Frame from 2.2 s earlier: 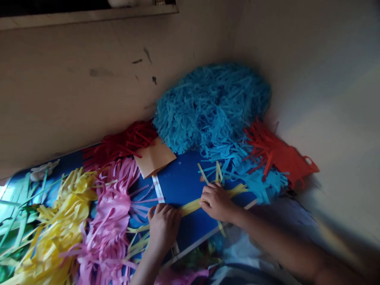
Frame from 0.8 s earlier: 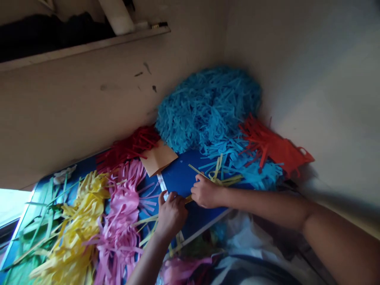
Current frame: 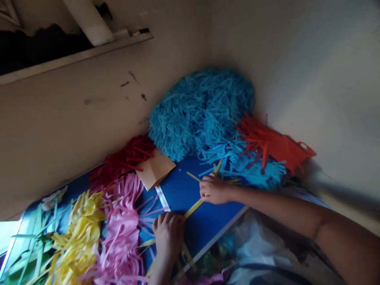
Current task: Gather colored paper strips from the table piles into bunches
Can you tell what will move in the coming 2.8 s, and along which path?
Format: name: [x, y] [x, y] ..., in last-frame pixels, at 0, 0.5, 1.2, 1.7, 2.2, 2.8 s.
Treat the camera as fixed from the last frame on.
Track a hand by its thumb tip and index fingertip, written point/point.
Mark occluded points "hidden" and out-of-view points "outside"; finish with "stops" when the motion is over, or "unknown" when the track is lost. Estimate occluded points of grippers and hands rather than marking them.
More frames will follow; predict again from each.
left hand: [181, 217]/[183, 221] [178, 219]/[188, 214] [186, 213]/[190, 214] [177, 220]/[181, 221] [176, 218]/[184, 210] [185, 212]/[188, 219]
right hand: [202, 198]/[204, 199] [204, 195]/[203, 193] [194, 206]/[195, 203] [200, 197]/[202, 197] [201, 195]/[203, 195] [188, 207]/[193, 208]

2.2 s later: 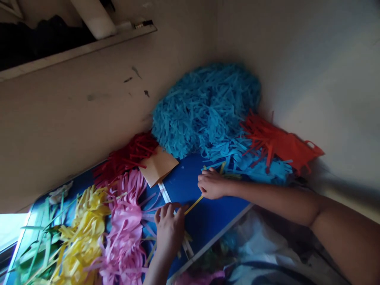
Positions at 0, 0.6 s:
left hand: [179, 214]/[186, 207] [188, 208]/[190, 215]
right hand: [203, 192]/[205, 192] [190, 203]/[196, 205]

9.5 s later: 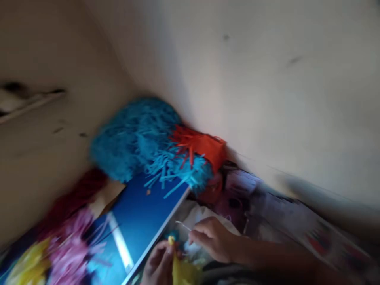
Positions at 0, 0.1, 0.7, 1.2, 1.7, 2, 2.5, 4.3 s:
yellow fringed paper strip: hidden [172, 278] outside outside outside outside outside outside
thin white string: [183, 226] [171, 241] [149, 274] [154, 266] [154, 271] [144, 277] [145, 271] hidden
right hand: [189, 235]/[189, 248] [176, 249]/[181, 265] outside [154, 276]/outside outside outside [146, 277]/outside unknown

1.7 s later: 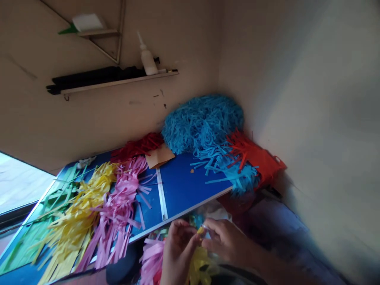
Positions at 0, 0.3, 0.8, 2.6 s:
yellow fringed paper strip: [199, 257] [194, 257] [198, 259] [168, 268]
left hand: [199, 232]/[189, 227] [191, 232]/[190, 230] [193, 235]/[189, 232] [177, 267]/[171, 262]
right hand: [200, 242]/[210, 245] [203, 232]/[206, 249] [205, 226]/[211, 243] unknown

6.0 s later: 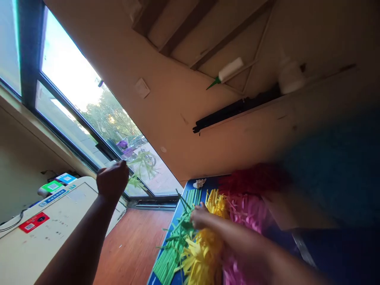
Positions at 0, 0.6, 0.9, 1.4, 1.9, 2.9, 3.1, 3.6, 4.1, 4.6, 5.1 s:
light green fringed paper strip: [140, 168] outside outside hidden outside outside outside outside outside outside outside
left hand: [125, 168]/[125, 171] outside outside outside outside outside outside outside outside outside outside

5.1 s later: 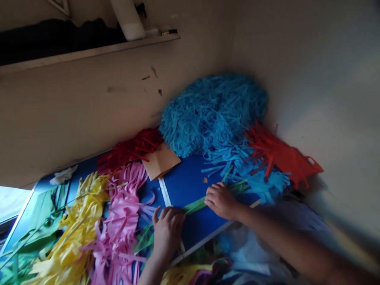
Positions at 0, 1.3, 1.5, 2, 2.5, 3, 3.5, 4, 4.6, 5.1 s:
light green fringed paper strip: [195, 206] [190, 205] [190, 204] [192, 202] [191, 202] [188, 203] [187, 202] [192, 202] [194, 200] [190, 201]
left hand: [182, 213]/[186, 217] [186, 211]/[188, 209] [182, 208]/[186, 209] [179, 207]/[179, 210] [180, 204]/[178, 209] [182, 206]/[189, 206] [184, 203]/[186, 205] [177, 209]/[179, 210] [180, 208]/[191, 204] [186, 205]/[191, 208]
right hand: [205, 200]/[209, 204] [197, 202]/[199, 203] [196, 204]/[196, 201] [202, 198]/[206, 195] [203, 194]/[206, 194] [196, 199]/[199, 201] [189, 200]/[191, 198] [204, 196]/[206, 195] [203, 194]/[205, 192] [192, 199]/[195, 201]

